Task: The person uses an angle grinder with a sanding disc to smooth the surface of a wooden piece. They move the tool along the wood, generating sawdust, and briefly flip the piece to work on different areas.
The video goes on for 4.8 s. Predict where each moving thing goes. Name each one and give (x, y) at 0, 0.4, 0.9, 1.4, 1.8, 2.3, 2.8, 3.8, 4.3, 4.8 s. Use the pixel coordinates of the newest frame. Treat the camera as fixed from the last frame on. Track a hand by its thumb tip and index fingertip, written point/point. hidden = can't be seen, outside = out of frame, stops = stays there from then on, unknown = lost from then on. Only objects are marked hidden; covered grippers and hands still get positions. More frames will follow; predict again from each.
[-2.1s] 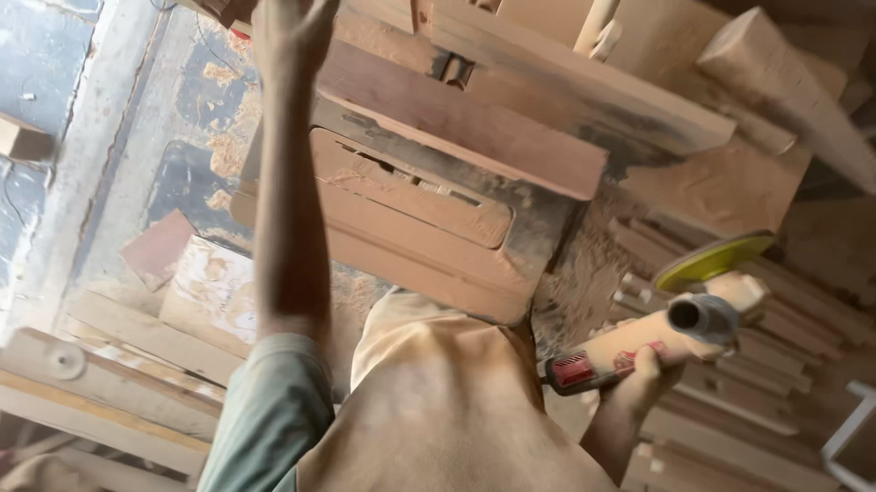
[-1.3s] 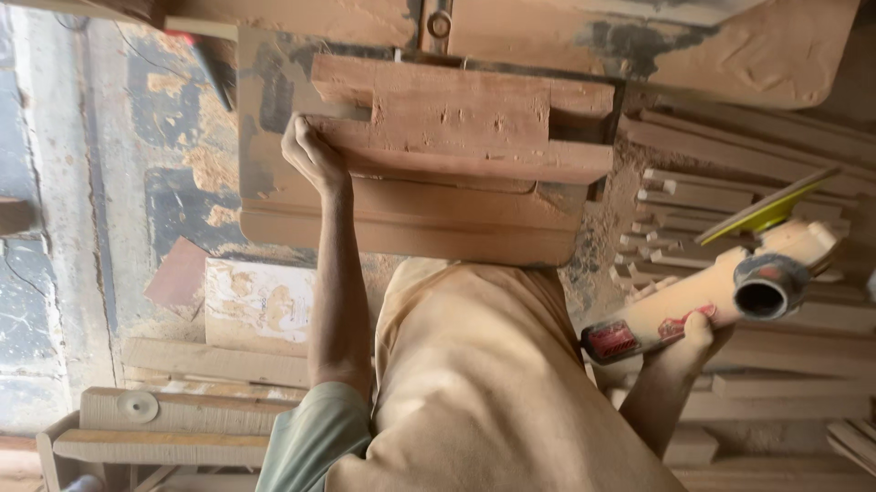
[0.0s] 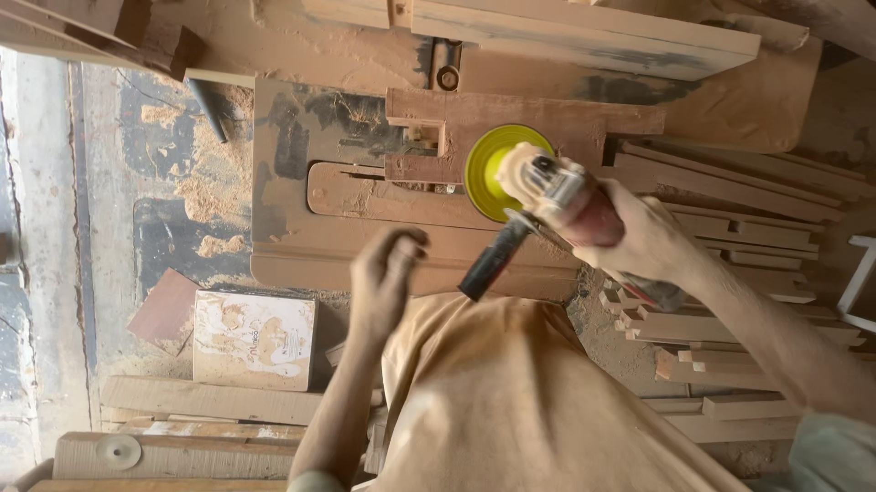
red angle grinder with yellow sanding disc: (575, 208) (510, 191) (597, 235) (514, 165) (571, 173) (546, 157) (605, 177) (575, 224) (630, 238) (566, 208)
left hand: (410, 239)/(420, 234) (475, 243)/(455, 243) (538, 262)/(524, 248) (465, 209)/(448, 204) (515, 206)/(496, 202) (498, 202)/(480, 197) (540, 205)/(526, 192) (508, 245)/(498, 236) (556, 249)/(547, 241) (504, 227)/(495, 224)
right hand: (581, 255)/(590, 189) (531, 234)/(533, 170) (587, 276)/(606, 232) (530, 208)/(544, 160) (574, 218)/(594, 172) (561, 201)/(579, 154) (597, 218)/(617, 175) (566, 262)/(585, 218) (613, 273)/(634, 225) (569, 249)/(590, 207)

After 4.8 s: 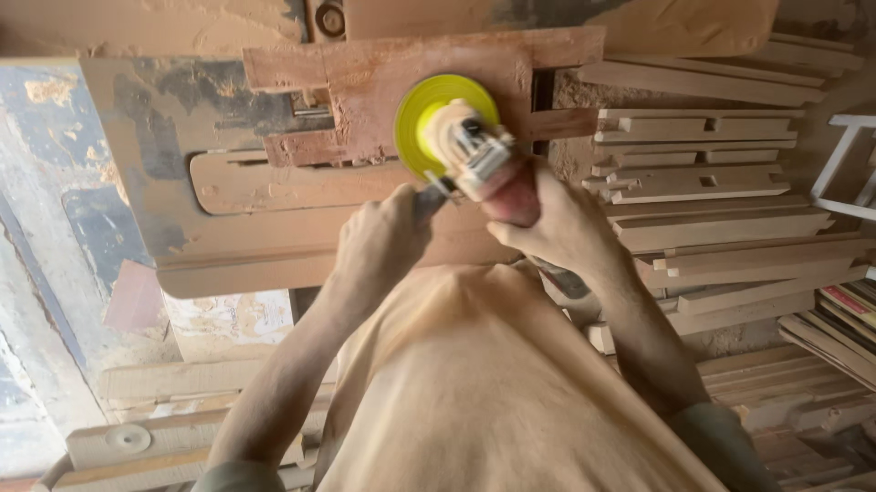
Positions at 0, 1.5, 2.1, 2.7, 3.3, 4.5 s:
red angle grinder with yellow sanding disc: (498, 178) (505, 138) (641, 136) (588, 151) (615, 146) (576, 140)
left hand: (425, 210)/(415, 207) (438, 180)/(423, 181) (544, 150)/(526, 160) (509, 170)/(489, 178) (528, 164)/(509, 164) (497, 174)/(478, 163)
right hand: (505, 227)/(529, 170) (515, 193)/(540, 135) (616, 188)/(633, 139) (579, 206)/(597, 153) (600, 197)/(620, 151) (564, 187)/(583, 126)

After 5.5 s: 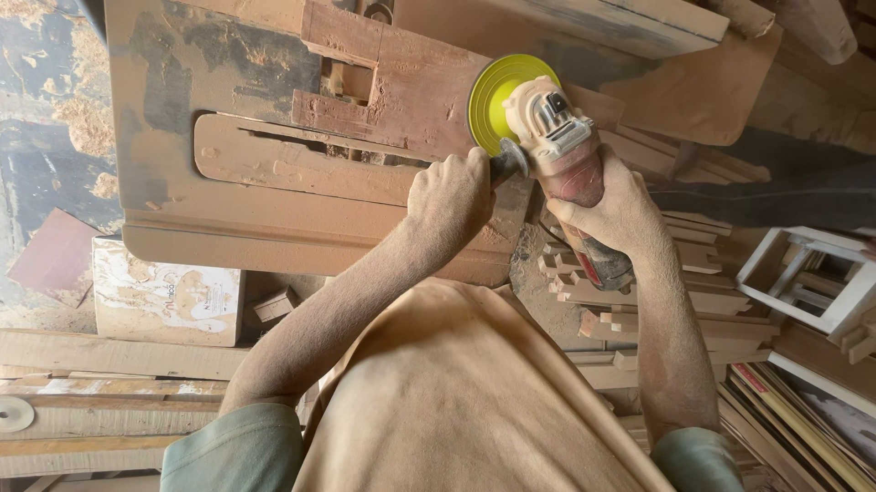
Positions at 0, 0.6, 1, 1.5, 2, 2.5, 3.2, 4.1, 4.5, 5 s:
red angle grinder with yellow sanding disc: (565, 154) (559, 148) (551, 147) (528, 151) (499, 166) (449, 161) (457, 170) (463, 160) (462, 169) (451, 157)
left hand: (488, 184)/(470, 177) (478, 182)/(461, 173) (479, 172)/(453, 169) (455, 181)/(432, 176) (423, 199)/(406, 194) (380, 200)/(361, 202) (388, 212)/(368, 208) (397, 202)/(374, 202) (398, 207)/(380, 205) (385, 203)/(374, 209)
right hand: (553, 207)/(579, 156) (545, 202)/(572, 149) (536, 200)/(565, 140) (515, 202)/(544, 145) (492, 216)/(517, 162) (449, 214)/(470, 152) (455, 222)/(479, 164) (463, 214)/(485, 160) (463, 221)/(474, 125) (466, 211)/(442, 124)

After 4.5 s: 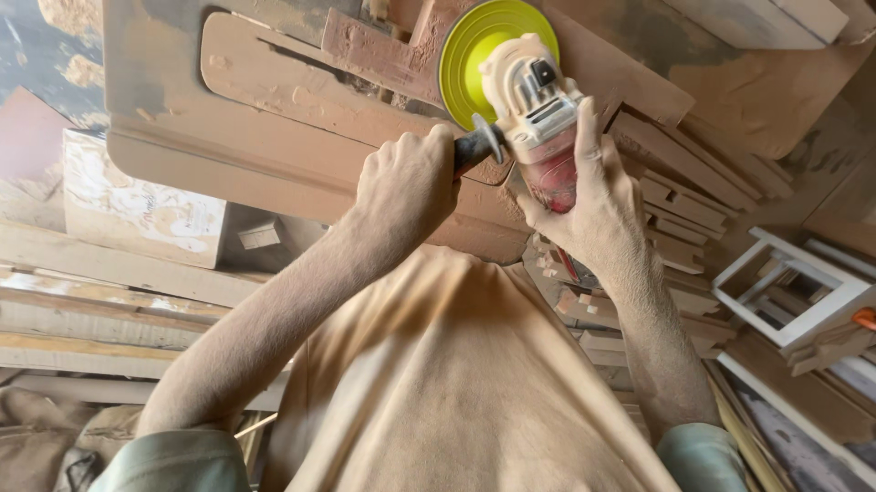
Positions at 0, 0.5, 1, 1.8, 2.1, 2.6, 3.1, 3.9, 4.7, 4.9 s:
red angle grinder with yellow sanding disc: (547, 141) (539, 123) (546, 123) (616, 192) (625, 200) (564, 210) (439, 137) (419, 105) (470, 136) (483, 146)
left hand: (455, 165)/(434, 157) (441, 156)/(425, 159) (457, 153)/(435, 154) (517, 200)/(513, 190) (536, 204)/(528, 196) (468, 229)/(457, 213) (356, 185)/(333, 189) (342, 160)/(315, 161) (388, 182)/(365, 183) (397, 192)/(376, 192)
right hand: (525, 198)/(593, 96) (530, 187)/(556, 84) (538, 185)/(568, 78) (587, 235)/(660, 156) (592, 239)/(675, 170) (538, 275)/(623, 194) (466, 222)/(461, 125) (455, 192)/(435, 79) (492, 214)/(490, 115) (500, 224)/(504, 129)

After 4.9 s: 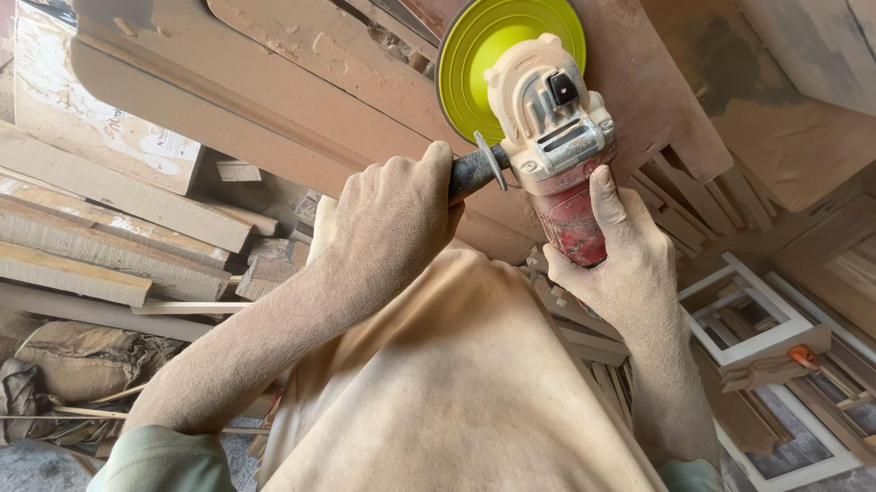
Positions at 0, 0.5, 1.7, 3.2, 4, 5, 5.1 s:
red angle grinder with yellow sanding disc: (567, 168) (597, 213) (650, 313) (656, 303) (650, 301) (652, 290) (647, 286)
left hand: (452, 194)/(429, 189) (493, 220)/(468, 216) (599, 279)/(589, 257) (596, 280)/(593, 258) (584, 272)/(579, 256) (582, 272)/(579, 250) (572, 265)/(567, 245)
right hand: (552, 249)/(605, 162) (574, 280)/(636, 210) (591, 340)/(680, 325) (602, 340)/(685, 312) (595, 339)/(680, 308) (602, 334)/(681, 298) (599, 330)/(678, 294)

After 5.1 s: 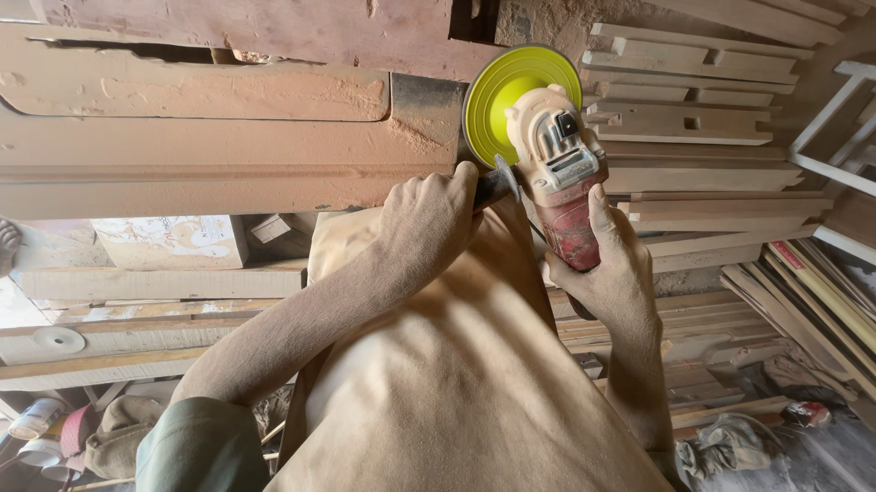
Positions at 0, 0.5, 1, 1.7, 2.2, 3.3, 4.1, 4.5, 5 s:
red angle grinder with yellow sanding disc: (568, 187) (555, 180) (542, 172) (530, 162) (526, 159) (483, 144) (448, 135) (420, 129) (395, 122)
left hand: (477, 202)/(459, 186) (468, 201)/(444, 183) (456, 199)/(434, 183) (441, 198)/(420, 185) (437, 195)/(417, 186) (408, 191)/(384, 185) (375, 187)/(351, 186) (345, 186)/(326, 187) (319, 182)/(302, 186)
right hand: (553, 255)/(599, 181) (543, 249)/(583, 173) (538, 245)/(573, 164) (529, 234)/(558, 153) (526, 229)/(552, 150) (506, 216)/(507, 130) (473, 206)/(463, 121) (452, 198)/(431, 112) (438, 191)/(405, 104)

